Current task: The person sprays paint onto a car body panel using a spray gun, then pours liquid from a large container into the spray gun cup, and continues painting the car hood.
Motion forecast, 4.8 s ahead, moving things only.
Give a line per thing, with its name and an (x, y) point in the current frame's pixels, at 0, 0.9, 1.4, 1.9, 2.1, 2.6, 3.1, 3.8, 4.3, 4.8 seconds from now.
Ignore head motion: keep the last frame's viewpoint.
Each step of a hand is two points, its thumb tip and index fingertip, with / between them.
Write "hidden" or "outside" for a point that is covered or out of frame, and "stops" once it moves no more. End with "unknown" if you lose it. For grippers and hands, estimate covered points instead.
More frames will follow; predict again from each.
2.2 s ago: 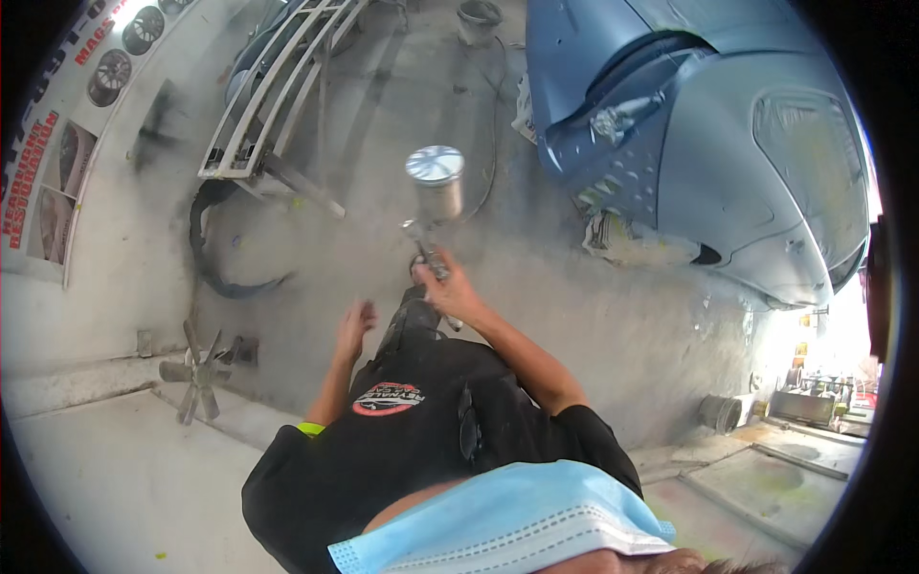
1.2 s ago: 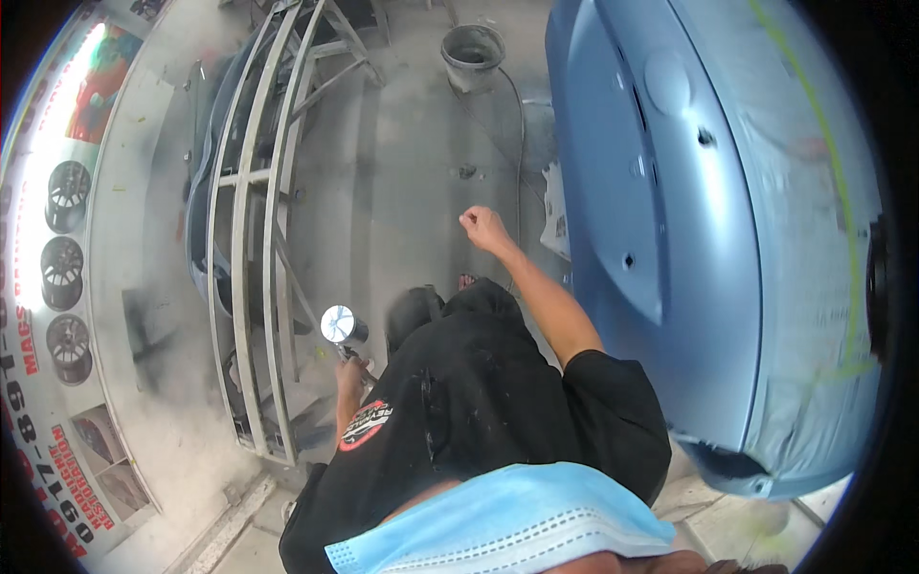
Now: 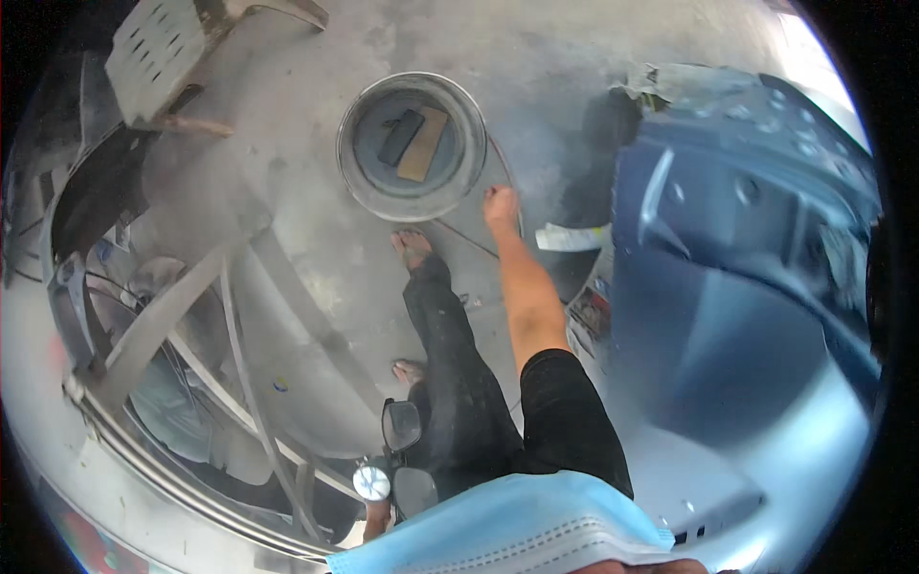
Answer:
metal spray gun with cup: (373, 485) (355, 473) (341, 431) (359, 428) (387, 407) (506, 449) (564, 485) (623, 485) (655, 496) (674, 479)
long air hose: (505, 169) (495, 141) (424, 245) (513, 478) (505, 549) (520, 377) (548, 357) (536, 385) (529, 403) (558, 409)
left hand: (382, 460)/(384, 457) (388, 415)/(390, 415) (351, 433)/(352, 430) (355, 446)/(352, 444) (366, 433)/(361, 429) (479, 466)/(472, 457) (552, 489)/(548, 481) (613, 489)/(611, 482) (647, 498)/(644, 493) (668, 486)/(662, 481)
right hand: (487, 191)/(491, 189) (503, 148)/(509, 149) (458, 345)/(460, 332) (509, 548)/(510, 548) (487, 551)/(485, 550) (497, 526)/(502, 518) (573, 520)/(578, 512) (607, 515)/(608, 506) (628, 506)/(641, 496) (655, 488)/(661, 482)

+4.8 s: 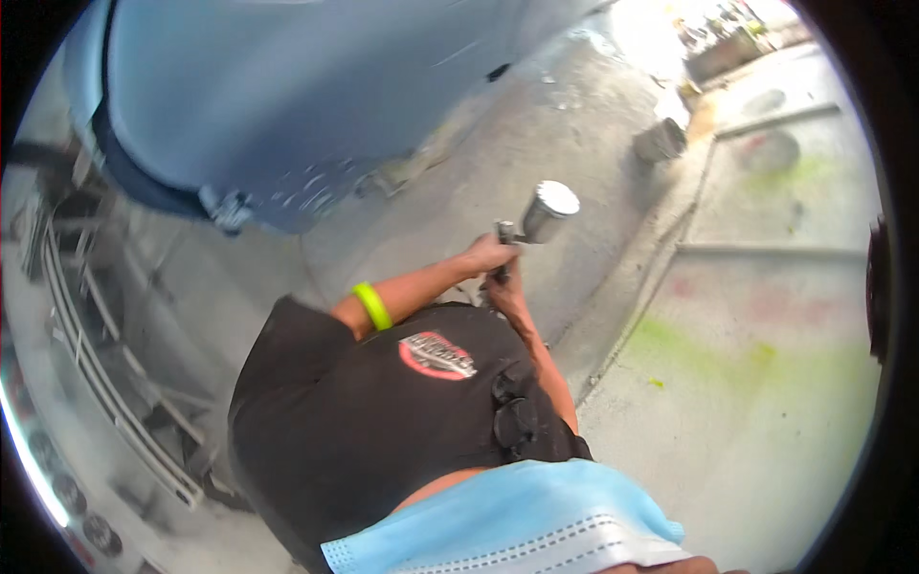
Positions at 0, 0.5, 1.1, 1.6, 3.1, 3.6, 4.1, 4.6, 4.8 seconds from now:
metal spray gun with cup: (526, 230) (550, 194) (716, 170) (789, 110) (634, 34) (608, 37) (635, 20) (631, 22) (621, 27)
long air hose: (307, 265) (361, 227) (607, 227) (659, 159) (622, 94) (634, 77) (634, 79) (643, 83) (647, 90)
left hand: (514, 247)/(503, 255) (530, 202)/(532, 212) (611, 204)/(600, 211) (601, 162)/(588, 180) (639, 100)/(640, 113) (649, 91)/(654, 100) (652, 74)/(655, 81) (655, 77)/(658, 83) (659, 86)/(662, 93)
right hand: (486, 272)/(494, 254) (533, 216)/(528, 215) (715, 182)/(696, 167) (779, 106)/(774, 103) (640, 39)/(630, 42) (619, 42)/(611, 48) (641, 24)/(631, 26) (637, 27)/(630, 29) (628, 33)/(622, 34)

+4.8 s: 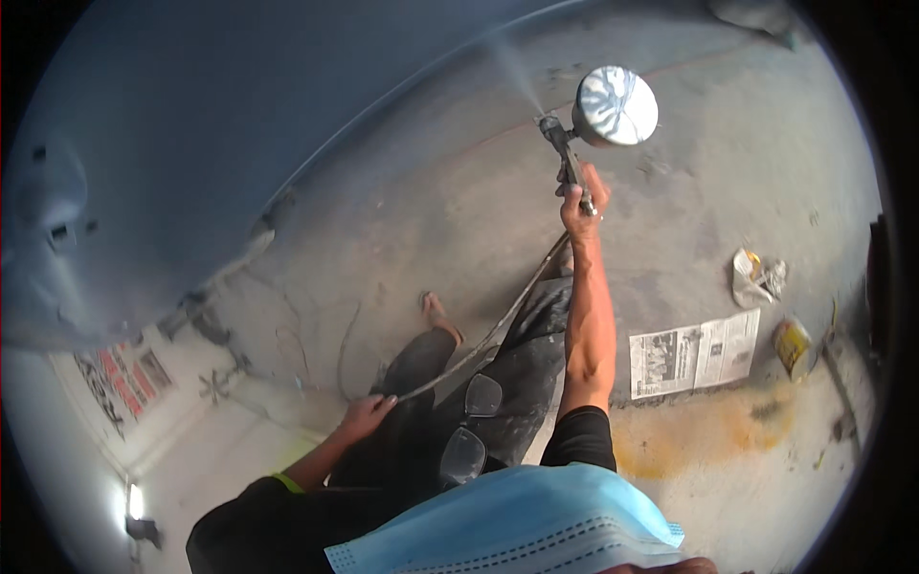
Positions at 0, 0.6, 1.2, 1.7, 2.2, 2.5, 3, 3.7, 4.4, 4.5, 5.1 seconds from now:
metal spray gun with cup: (579, 135) (407, 206) (757, 108) (815, 138) (487, 161) (352, 225) (720, 108) hidden (538, 143) (443, 165) (406, 171)
long air hose: (471, 354) (436, 382) (549, 332) (566, 328) (469, 403) (458, 417) (514, 370) (605, 304) (489, 403) (478, 412) (467, 420)
left hand: (394, 398)/(381, 411) (381, 412)/(370, 420) (415, 392)/(401, 402) (422, 398)/(408, 408) (398, 432)/(387, 438) (395, 438)/(386, 444) (398, 422)/(387, 427) (420, 388)/(405, 398) (400, 419)/(388, 423) (401, 424)/(392, 430) (395, 428)/(386, 434)
right hand: (571, 178)/(570, 165) (416, 242)/(425, 218) (748, 144)/(730, 142) (802, 171)/(778, 163) (481, 227)/(493, 208) (369, 276)/(377, 265) (745, 167)/(678, 164) unknown

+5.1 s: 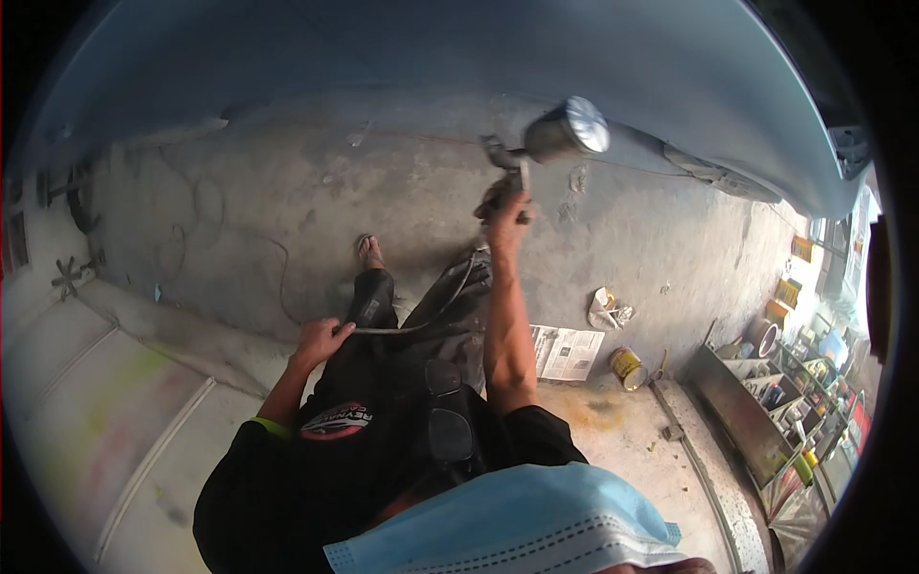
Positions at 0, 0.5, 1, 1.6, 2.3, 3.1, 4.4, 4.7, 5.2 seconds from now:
metal spray gun with cup: (527, 152) (714, 222) (751, 265) (576, 174) (614, 174) (779, 279) (399, 125) (642, 169) (772, 243)
long air hose: (419, 327) (506, 294) (516, 279) (428, 317) (438, 320) (542, 289) (379, 298) (449, 295) (556, 281)
left hand: (353, 326)/(334, 334) (396, 295)/(370, 300) (404, 282)/(379, 290) (356, 308)/(336, 312) (362, 318)/(339, 321) (411, 285)/(383, 291) (336, 290)/(320, 293) (369, 281)/(349, 283) (447, 251)/(414, 255)
right hand: (524, 189)/(498, 189) (715, 243)/(686, 226) (745, 274)/(725, 256) (560, 207)/(541, 203) (611, 210)/(573, 198) (780, 285)/(758, 268) (408, 180)/(394, 188) (636, 213)/(596, 198) (771, 261)/(746, 244)

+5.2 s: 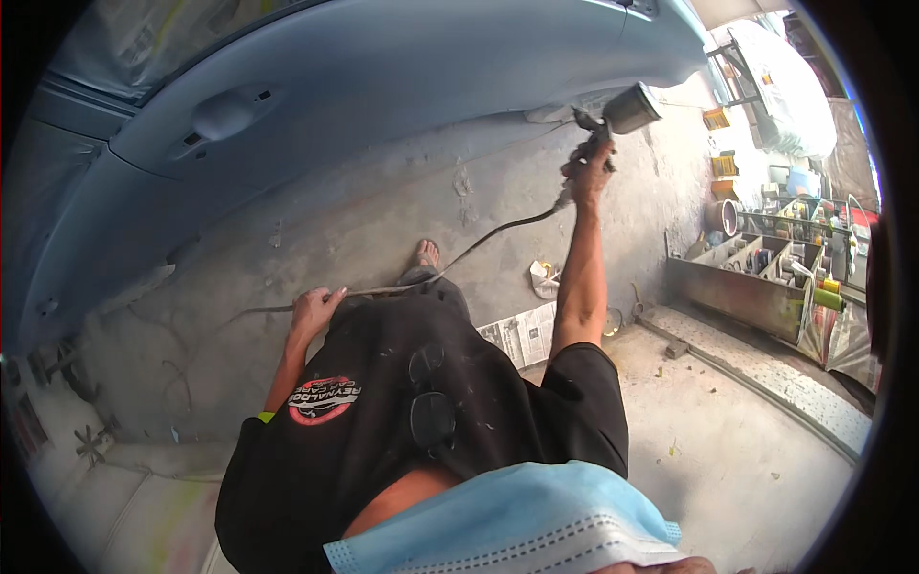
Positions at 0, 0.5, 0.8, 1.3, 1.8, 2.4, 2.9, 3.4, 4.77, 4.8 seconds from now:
metal spray gun with cup: (606, 126) (667, 141) (564, 142) (288, 181) (388, 129) (667, 104) (657, 95) (276, 118) (714, 104) (719, 108)
long air hose: (442, 273) (450, 270) (413, 296) (337, 319) (384, 295) (467, 257) (478, 263) (411, 288) (491, 250) (492, 249)
left hand: (344, 290)/(327, 304) (340, 291)/(327, 305) (319, 298)/(305, 308) (302, 318)/(291, 327) (305, 312)/(295, 323) (342, 271)/(326, 286) (340, 275)/(326, 288) (312, 303)/(305, 308) (346, 280)/(334, 296) (346, 280)/(334, 297)
right hand: (612, 141)/(585, 145) (666, 149)/(638, 153) (560, 165)/(533, 177) (291, 219)/(294, 232) (394, 163)/(377, 179) (673, 112)/(647, 120) (658, 108)/(632, 125) (275, 152)/(292, 174) (706, 98)/(683, 107) (709, 98)/(686, 105)

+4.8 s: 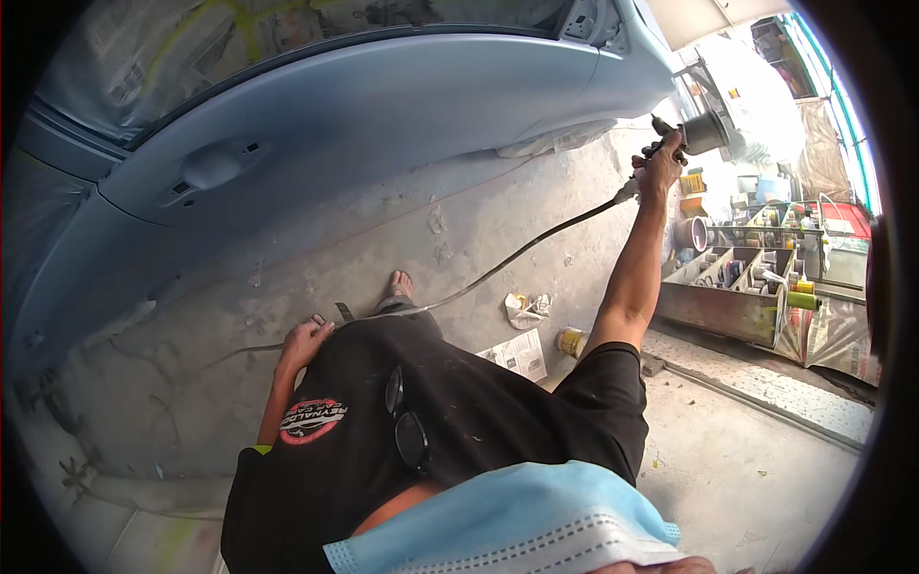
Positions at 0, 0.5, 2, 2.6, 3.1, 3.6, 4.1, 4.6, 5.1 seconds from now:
metal spray gun with cup: (682, 138) (538, 128) (124, 230) (474, 32) (659, 70) (661, 85) (128, 303) (387, 293) (595, 255)
long air hose: (468, 288) (425, 324) (351, 367) (403, 320) (481, 282) (482, 297) (257, 384) (264, 376) (339, 348)
left hand: (331, 325)/(319, 341) (307, 332)/(296, 340) (274, 364)/(268, 365) (287, 351)/(277, 361) (326, 338)/(312, 352) (330, 336)/(315, 349) (318, 373)/(308, 384) (337, 358)/(323, 363) (430, 331)/(405, 333)
right hand: (673, 129)/(650, 137) (540, 152)/(516, 175) (77, 223)/(141, 202) (456, 17)/(462, 51) (661, 66)/(647, 82) (647, 89)/(632, 96) (160, 363)/(167, 328) (388, 335)/(385, 325) (592, 285)/(570, 280)

